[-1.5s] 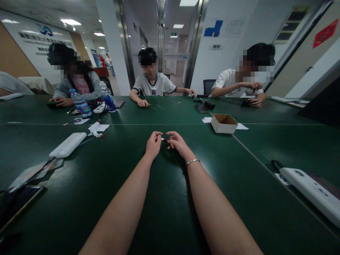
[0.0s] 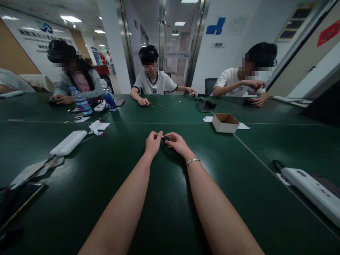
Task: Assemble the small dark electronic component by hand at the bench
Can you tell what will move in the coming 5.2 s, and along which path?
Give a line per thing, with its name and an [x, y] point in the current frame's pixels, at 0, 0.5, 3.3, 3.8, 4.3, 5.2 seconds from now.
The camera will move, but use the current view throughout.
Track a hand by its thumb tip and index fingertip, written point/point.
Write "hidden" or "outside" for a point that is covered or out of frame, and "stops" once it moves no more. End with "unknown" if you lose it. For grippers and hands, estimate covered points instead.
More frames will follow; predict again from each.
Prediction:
left hand: [161, 132]/[160, 138] [166, 137]/[161, 141] [166, 138]/[167, 137] [166, 138]/[168, 137] [164, 137]/[165, 134] [161, 133]/[162, 133]

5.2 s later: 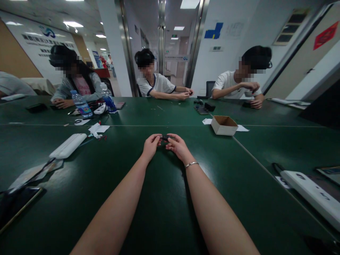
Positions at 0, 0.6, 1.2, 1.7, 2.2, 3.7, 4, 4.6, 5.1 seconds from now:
left hand: [161, 136]/[161, 136] [161, 136]/[158, 140] [160, 136]/[156, 144] [159, 135]/[156, 145] [158, 134]/[155, 146] [159, 136]/[160, 141] [160, 138]/[161, 136] [161, 137]/[158, 143] [159, 136]/[156, 144]

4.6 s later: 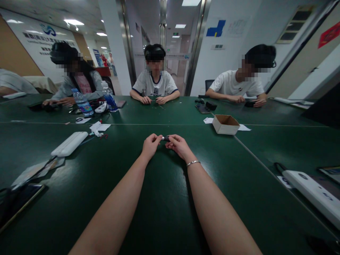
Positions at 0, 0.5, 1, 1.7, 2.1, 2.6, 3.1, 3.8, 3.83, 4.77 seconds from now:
left hand: [162, 136]/[159, 142] [160, 135]/[157, 143] [159, 134]/[156, 145] [161, 135]/[160, 140] [161, 136]/[161, 133] stops

